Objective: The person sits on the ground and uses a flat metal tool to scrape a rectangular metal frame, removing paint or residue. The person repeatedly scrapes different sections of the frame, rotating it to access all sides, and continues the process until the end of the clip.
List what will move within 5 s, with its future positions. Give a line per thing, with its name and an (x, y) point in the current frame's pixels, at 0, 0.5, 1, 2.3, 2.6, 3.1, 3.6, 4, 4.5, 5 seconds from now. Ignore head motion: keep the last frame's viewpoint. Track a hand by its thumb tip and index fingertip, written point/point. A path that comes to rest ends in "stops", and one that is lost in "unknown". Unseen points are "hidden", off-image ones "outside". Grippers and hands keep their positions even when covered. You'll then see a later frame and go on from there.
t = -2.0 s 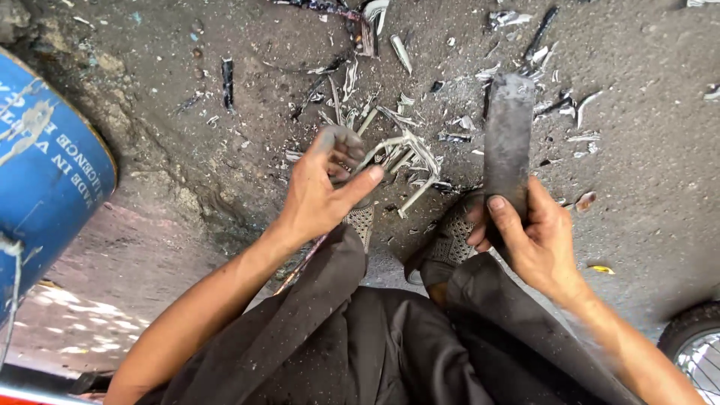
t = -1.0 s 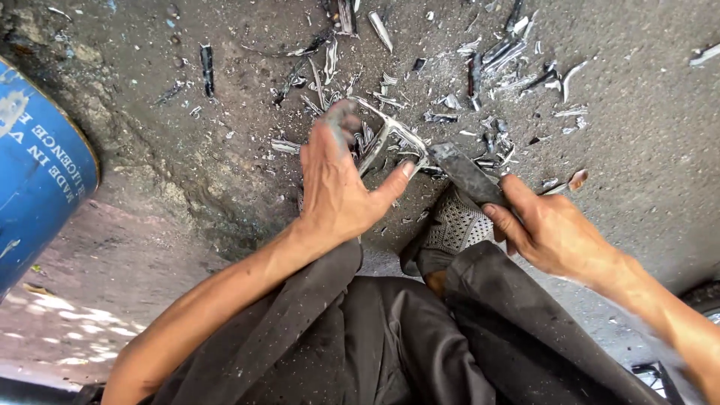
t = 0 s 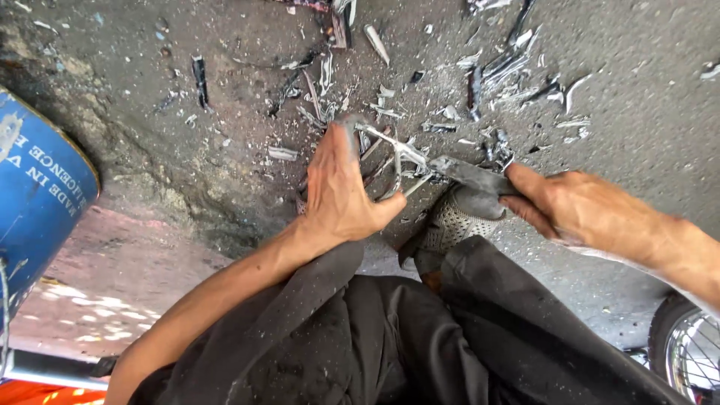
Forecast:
flat metal scraper blade: (495, 186) (471, 196) (458, 192) (409, 192) (407, 190) (415, 194) (503, 172) (472, 143) (460, 152) (471, 173)
bent metal rod frame: (393, 158) (390, 154) (388, 154) (394, 159) (395, 155) (398, 151) (385, 146) stops
left hand: (398, 187)/(345, 113) (399, 180)/(358, 114) (402, 183)/(355, 115) (416, 186)/(367, 117) (411, 181)/(363, 112) (407, 173)/(364, 111) (392, 165)/(342, 82) (404, 147)/(348, 80) (392, 146)/(363, 109) (402, 155)/(361, 98)
right hand: (504, 209)/(520, 196) (489, 221)/(495, 210) (512, 207)/(507, 213) (414, 243)/(419, 229) (410, 238)/(415, 223) (405, 244)/(422, 220) (490, 202)/(511, 199) (468, 173)/(481, 153) (456, 181)/(466, 183) (469, 210)/(471, 214)

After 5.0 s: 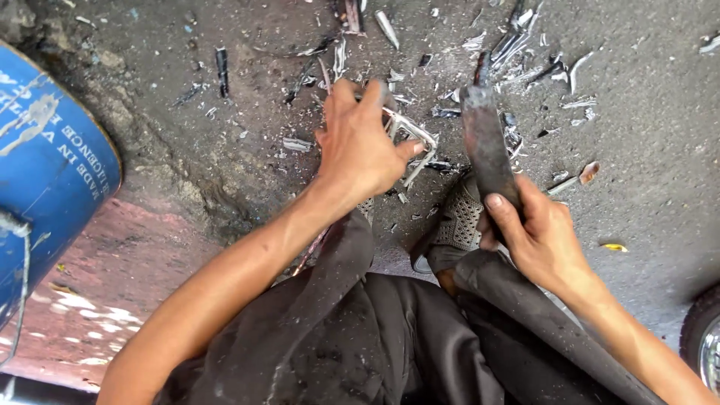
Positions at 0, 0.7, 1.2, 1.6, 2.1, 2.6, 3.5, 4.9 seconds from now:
flat metal scraper blade: (491, 163) (484, 187) (487, 181) (449, 205) (485, 200) (466, 192) (519, 117) (424, 149)
bent metal rod frame: (402, 135) (401, 130) (396, 121) (397, 122) (399, 135) (396, 125) (392, 126) (386, 108)
left hand: (421, 147)/(380, 92) (419, 143)/(377, 92) (420, 131)/(383, 93) (414, 121)/(384, 102) (416, 118)/(388, 100) (416, 124)/(385, 104) (383, 125)/(351, 89) (422, 180)/(358, 87)
right hand: (491, 200)/(492, 205) (495, 218)/(515, 226) (499, 212)/(520, 208) (457, 249)/(470, 232) (493, 236)/(511, 225) (479, 230)/(496, 226) (523, 158)/(538, 130) (441, 175)/(428, 114)

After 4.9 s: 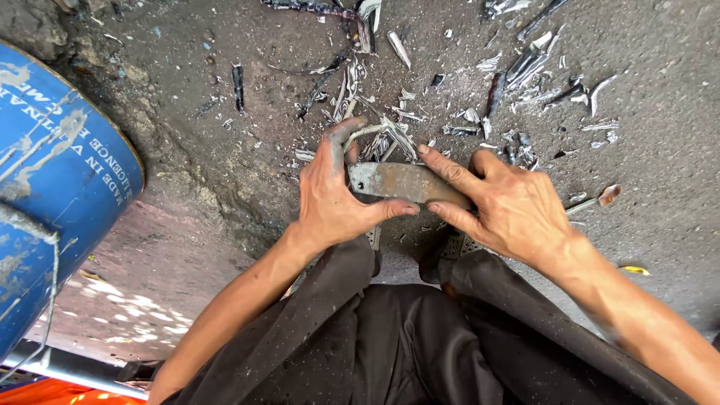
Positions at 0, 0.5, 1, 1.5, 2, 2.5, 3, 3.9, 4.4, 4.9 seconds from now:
flat metal scraper blade: (419, 185) (411, 154) (451, 162) (433, 166) (428, 171) (433, 165) (456, 149) (435, 139) (428, 154) (418, 154)
bent metal rod frame: (382, 143) (377, 141) (389, 152) (389, 149) (387, 149) (388, 155) (390, 158) (381, 158) (388, 142) (394, 141)
left hand: (414, 215)/(356, 121) (412, 183)/(346, 128) (428, 201)/(357, 127) (425, 190)/(353, 147) (424, 180)/(357, 146) (414, 166)/(367, 152) (411, 166)/(370, 161) (396, 148)/(375, 133) (421, 175)/(394, 129) (428, 176)/(407, 126)
right hand: (433, 212)/(425, 151) (428, 181)/(414, 128) (479, 179)/(448, 134) (457, 186)/(424, 158) (445, 196)/(428, 159) (456, 181)/(428, 221) (480, 168)/(428, 150) (441, 169)/(425, 154) (431, 186)/(437, 180) (423, 192)/(438, 171)

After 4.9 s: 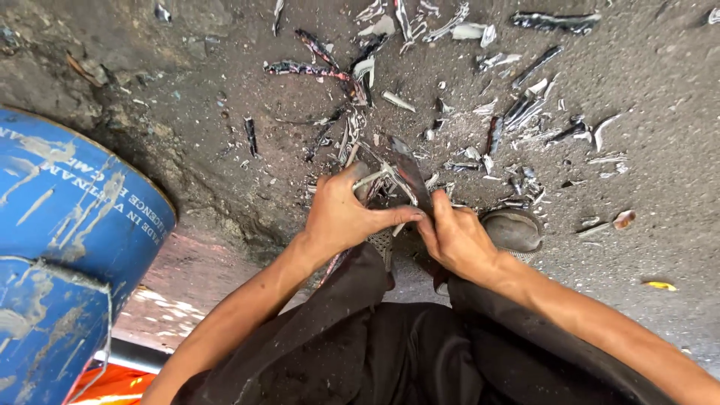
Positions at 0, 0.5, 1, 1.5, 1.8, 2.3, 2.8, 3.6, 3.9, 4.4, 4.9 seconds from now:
flat metal scraper blade: (416, 186) (414, 166) (473, 194) (450, 217) (449, 216) (441, 212) (453, 190) (479, 224) (435, 199) (423, 184) (442, 183)
bent metal rod frame: (385, 186) (386, 186) (366, 194) (368, 175) (379, 177) (383, 174) (385, 173) (374, 187) (370, 194) (369, 185) (374, 177)
left hand: (416, 216)/(397, 170) (416, 215)/(391, 172) (362, 207)/(319, 169) (366, 196)/(365, 173) (394, 209)/(376, 172) (399, 209)/(381, 183) (409, 221)/(381, 193) (375, 200)/(342, 154) (404, 243)/(333, 149) (395, 222)/(333, 151) (406, 213)/(344, 150)
right hand: (422, 221)/(435, 201) (426, 195)/(436, 188) (480, 219)/(488, 216) (458, 248)/(468, 240) (447, 246)/(460, 242) (442, 245)/(458, 236) (484, 232)/(486, 221) (495, 243)/(499, 214) (466, 222)/(451, 194) (435, 210)/(432, 186) (450, 184)/(454, 178)

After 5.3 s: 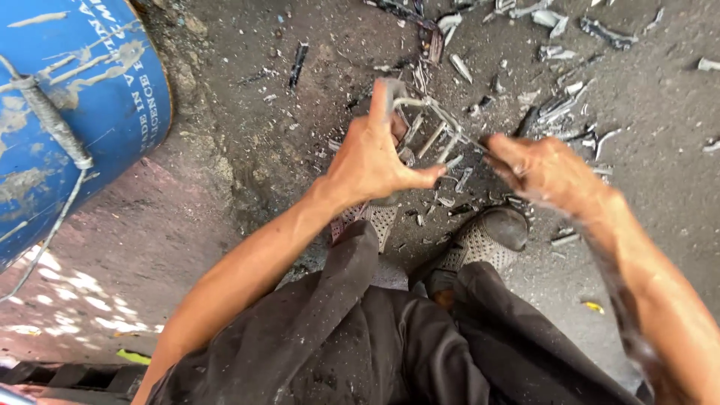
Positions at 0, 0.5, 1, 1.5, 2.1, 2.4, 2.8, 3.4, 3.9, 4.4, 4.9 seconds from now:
flat metal scraper blade: (484, 150) (455, 167) (454, 162) (460, 149) (460, 155) (470, 177) (475, 188) (476, 183) (487, 167) (525, 263) (585, 266)
bent metal rod frame: (429, 127) (429, 126) (428, 130) (424, 130) (433, 123) (430, 149) (434, 156) (449, 166) (454, 150) (451, 168) (454, 188)
left hand: (438, 171)/(400, 86) (423, 164)/(386, 102) (423, 147)/(415, 119) (426, 142)/(431, 129) (412, 137)/(415, 163) (399, 160)/(426, 144) (409, 173)/(427, 168) (421, 183)/(435, 193) (414, 154)/(442, 170) (431, 188)/(436, 210) (448, 211)/(439, 224)
right hand: (491, 164)/(499, 157) (447, 198)/(477, 155) (450, 184)/(470, 151) (460, 174)/(485, 136) (447, 179)/(484, 169) (466, 201)/(507, 170) (463, 213)/(503, 189) (453, 204)/(491, 197) (473, 187)/(508, 191) (504, 304)/(562, 243) (588, 312)/(610, 212)

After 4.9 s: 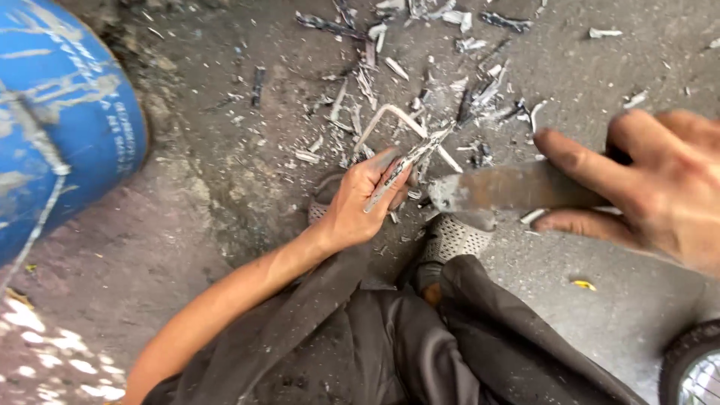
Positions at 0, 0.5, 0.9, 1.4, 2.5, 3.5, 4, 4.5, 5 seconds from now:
flat metal scraper blade: (534, 187) (561, 168) (563, 196) (561, 181) (534, 206) (543, 184) (511, 135) (556, 224) (523, 237)
bent metal rod frame: (407, 146) (429, 162) (433, 167) (432, 170) (427, 160) (439, 199) (461, 220) (436, 197) (446, 217)
left hand: (406, 165)/(405, 184) (424, 191)/(445, 169) (442, 256)/(431, 144) (431, 208)/(416, 204) (418, 201)/(417, 159) (416, 225)/(429, 224) (432, 234)/(445, 229) (413, 222)/(431, 209) (410, 233)/(435, 234)
right hand: (551, 228)/(538, 133) (583, 209)/(560, 122) (592, 235)/(549, 151) (591, 220)/(558, 129) (529, 225)/(540, 147) (579, 223)/(549, 148) (548, 172)/(557, 81) (578, 274)/(573, 178) (538, 284)/(517, 215)

